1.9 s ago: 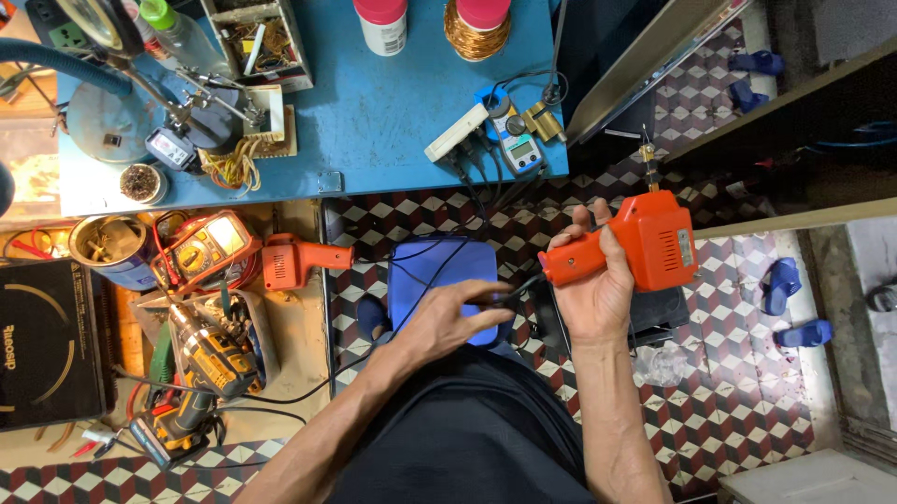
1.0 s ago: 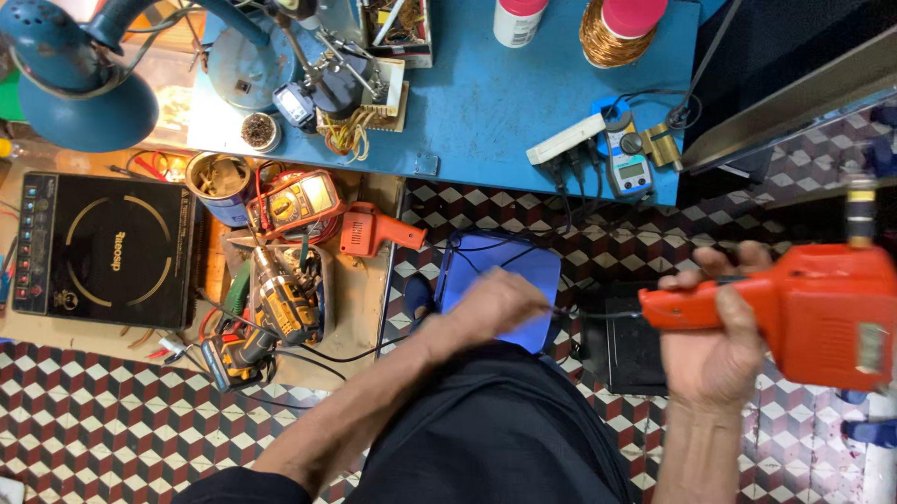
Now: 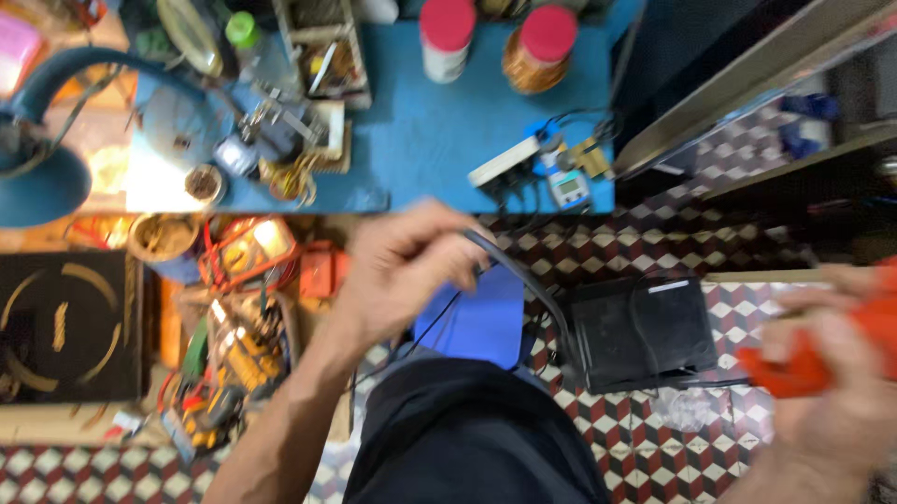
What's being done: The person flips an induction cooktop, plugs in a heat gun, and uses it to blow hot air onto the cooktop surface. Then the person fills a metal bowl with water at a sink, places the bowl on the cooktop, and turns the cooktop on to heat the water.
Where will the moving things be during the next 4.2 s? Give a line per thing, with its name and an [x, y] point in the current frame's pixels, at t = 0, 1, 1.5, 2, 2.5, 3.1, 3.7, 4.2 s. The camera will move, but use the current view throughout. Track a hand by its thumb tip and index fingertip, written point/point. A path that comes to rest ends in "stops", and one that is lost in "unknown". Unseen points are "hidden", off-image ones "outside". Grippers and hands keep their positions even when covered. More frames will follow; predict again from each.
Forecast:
red-orange soldering gun with label: [841, 343] [633, 322] [442, 227] [400, 162] [388, 153] stops
white power strip: [505, 161] [485, 136] [478, 136] [478, 136] [481, 137] stops
blue clamp meter: [562, 174] [562, 174] [562, 174] [562, 174] [562, 174] [562, 174] [562, 174] [536, 152]
black power plug with cord: [517, 163] [517, 163] [517, 163] [517, 163] [510, 161] [504, 159] [495, 282] [499, 343]
left hand: [462, 251]/[467, 252] [463, 146]/[459, 130] [398, 223]/[414, 218] [383, 150]/[370, 156] [462, 170]/[448, 144] [466, 149]/[463, 148] [477, 146]/[469, 138] [478, 146]/[470, 138]
right hand: [791, 315]/[800, 287] [586, 331]/[588, 320] [481, 251]/[484, 200] [483, 177]/[488, 166] [484, 174]/[497, 181] [496, 178]/[516, 181] [497, 269]/[512, 271] [517, 182]/[558, 148]

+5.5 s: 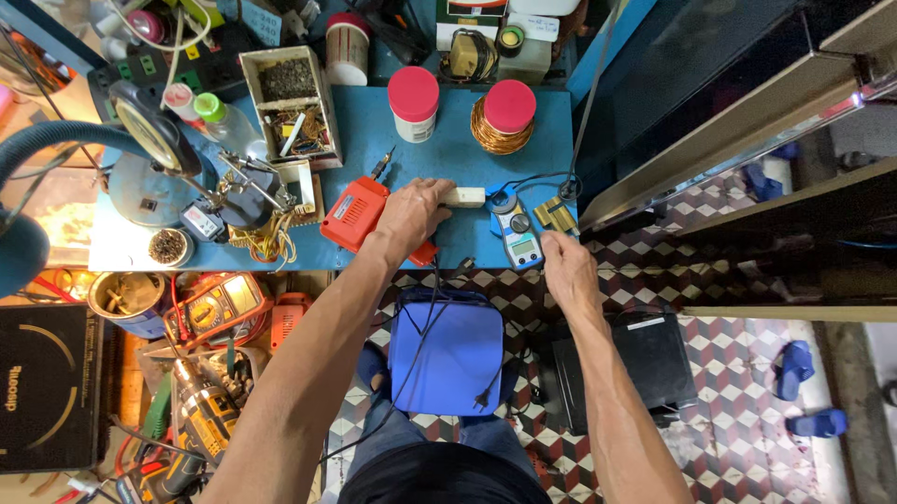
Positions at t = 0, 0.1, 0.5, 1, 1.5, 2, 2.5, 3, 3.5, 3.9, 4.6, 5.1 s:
white power strip: [461, 197] [462, 197] [442, 195] stops
blue clamp meter: [516, 231] [516, 231] [516, 231] [519, 233] [518, 235] [503, 236] [486, 233] [479, 226] [477, 229] [488, 231] [485, 223] [485, 223]
left hand: [444, 216]/[451, 187] [445, 215]/[452, 187] [475, 249]/[477, 228] [525, 260]/[531, 275] [524, 264]/[530, 278] [492, 259]/[498, 276] [472, 248]/[482, 267] [462, 243]/[473, 262] [465, 242]/[472, 261] [479, 254]/[489, 271] [474, 292]/[483, 303] [425, 314]/[441, 336]
right hand: [545, 236]/[545, 230] [551, 234]/[551, 229] [542, 205]/[543, 203] [527, 218]/[531, 215] [527, 226]/[533, 224] [525, 225]/[518, 219] [515, 231]/[499, 227] [513, 203]/[496, 197] [506, 221]/[495, 221] [502, 224]/[510, 220] [526, 269]/[544, 254] [490, 339]/[493, 331]

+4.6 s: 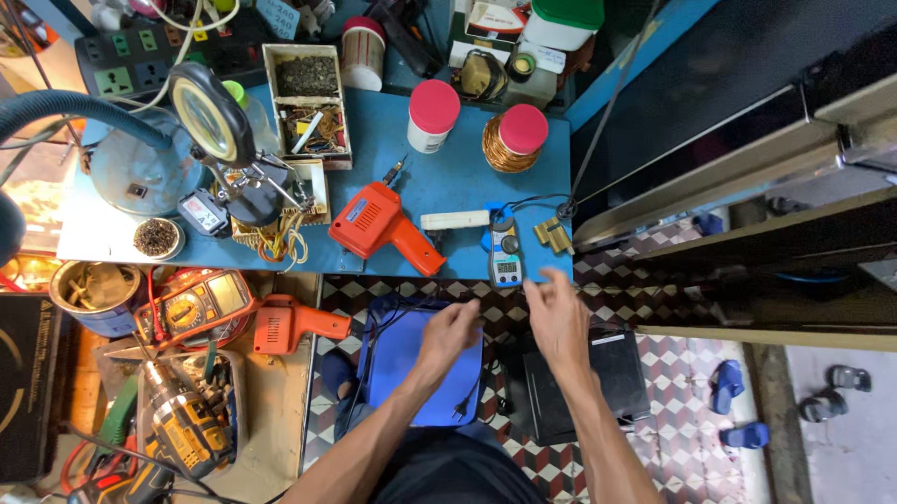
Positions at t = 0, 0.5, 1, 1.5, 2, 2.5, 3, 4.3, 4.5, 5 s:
orange soldering gun with vents: [287, 325] [287, 325] [287, 325] [287, 325] [291, 324] [312, 437] outside [72, 321] [86, 321] [102, 339]
left hand: [472, 305]/[478, 316] [421, 324]/[433, 347] [414, 332]/[414, 327] [297, 367]/[294, 362] [305, 391]/[301, 386] [311, 444]/[308, 403] outside/[266, 481] [25, 304]/[96, 292] [46, 302]/[118, 296] [80, 318]/[144, 317]
right hand: [528, 286]/[543, 273] [486, 352]/[487, 344] [465, 292]/[471, 273] [337, 349]/[338, 310] [323, 338]/[328, 285] [342, 438]/[348, 371] [308, 476]/[314, 429] [143, 342]/[152, 294] [144, 343]/[148, 290] [143, 359]/[150, 307]

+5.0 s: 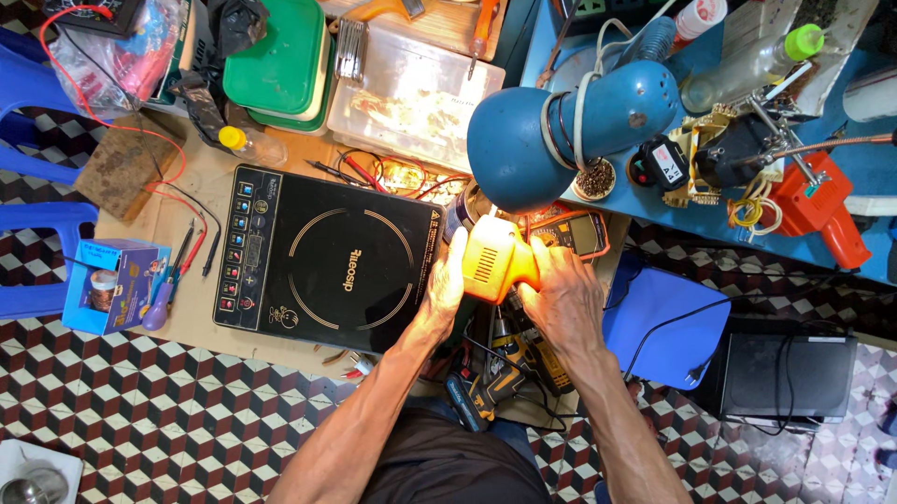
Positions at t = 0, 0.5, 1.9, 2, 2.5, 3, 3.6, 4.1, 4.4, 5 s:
orange soldering gun with vents: [496, 262] [518, 295] [535, 346] [545, 368] outside outside [701, 433] [594, 426] [563, 421] [527, 402]
left hand: [458, 234]/[492, 240] [485, 261]/[503, 276] [507, 311]/[521, 315] [515, 327]/[532, 325] outside outside [592, 427]/[588, 402] [590, 426]/[598, 395] [559, 417]/[569, 386] [510, 396]/[534, 373]
right hand: [522, 287]/[536, 239] [537, 329]/[558, 282] [547, 383]/[578, 337] [563, 405]/[597, 360] outside outside [649, 455]/[622, 439] [551, 458]/[542, 444] [521, 450]/[515, 439] [490, 429]/[491, 417]

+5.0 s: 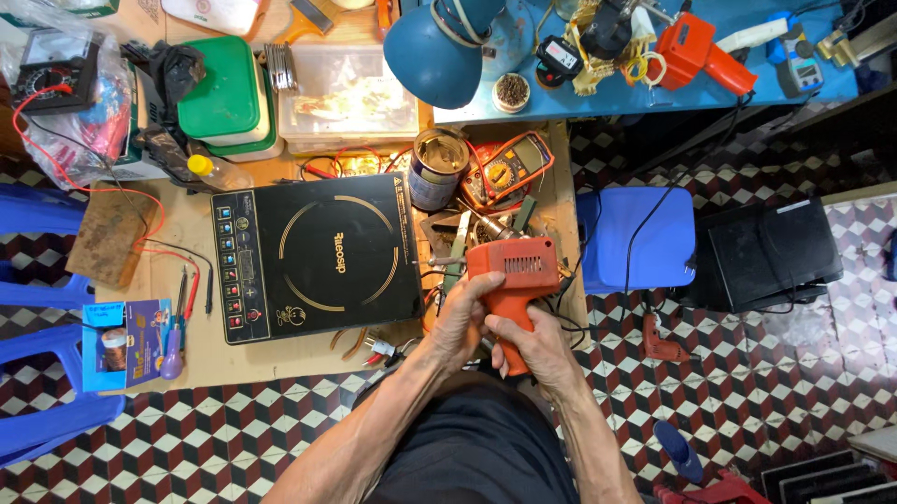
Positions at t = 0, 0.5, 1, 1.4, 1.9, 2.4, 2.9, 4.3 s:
orange soldering gun with vents: [512, 276] [503, 272] [508, 273] [513, 273] [515, 272] [510, 269] [509, 269] [548, 298]
left hand: [495, 275]/[514, 262] [480, 268]/[509, 262] [483, 268]/[512, 258] [493, 271]/[516, 261] [493, 267]/[514, 265] [485, 262]/[514, 257] [483, 262]/[516, 261] [510, 320]/[529, 286]
right hand: [493, 318]/[493, 317] [480, 311]/[486, 316] [482, 311]/[489, 316] [491, 312]/[492, 313] [491, 309]/[491, 309] [485, 305]/[487, 305] [483, 305]/[487, 304] [513, 313]/[527, 296]

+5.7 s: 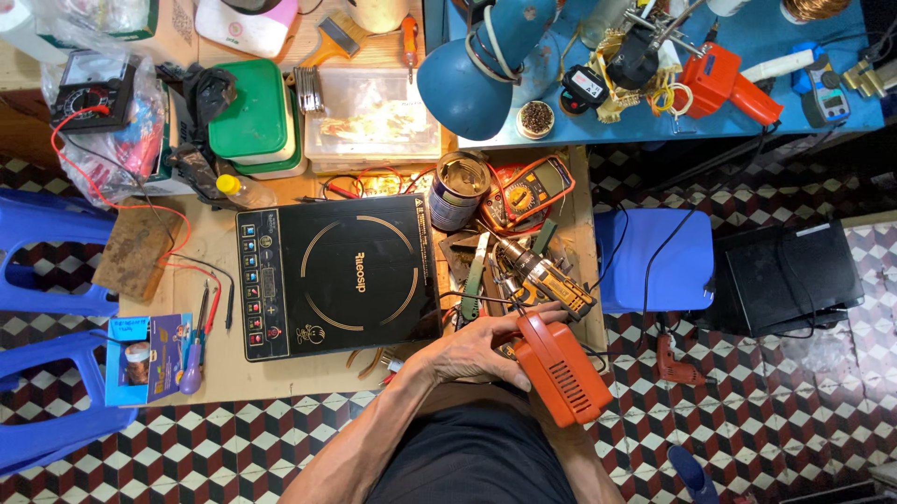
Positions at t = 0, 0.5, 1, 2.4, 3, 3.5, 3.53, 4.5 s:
orange soldering gun with vents: [559, 368] [552, 366] [550, 365] [611, 343] [580, 203] [567, 203] stops
left hand: [522, 392]/[556, 328] [520, 391]/[555, 319] [523, 386]/[551, 316] [621, 344]/[592, 300] [492, 357]/[453, 342] [507, 347]/[485, 334] [511, 341]/[490, 327] [614, 310]/[611, 307]
right hand: [529, 355]/[535, 338] [523, 353]/[531, 335] [523, 371]/[530, 354] [637, 376]/[653, 319] [598, 223]/[605, 193] [591, 245]/[608, 209] [596, 249]/[613, 214] [682, 349]/[683, 334]

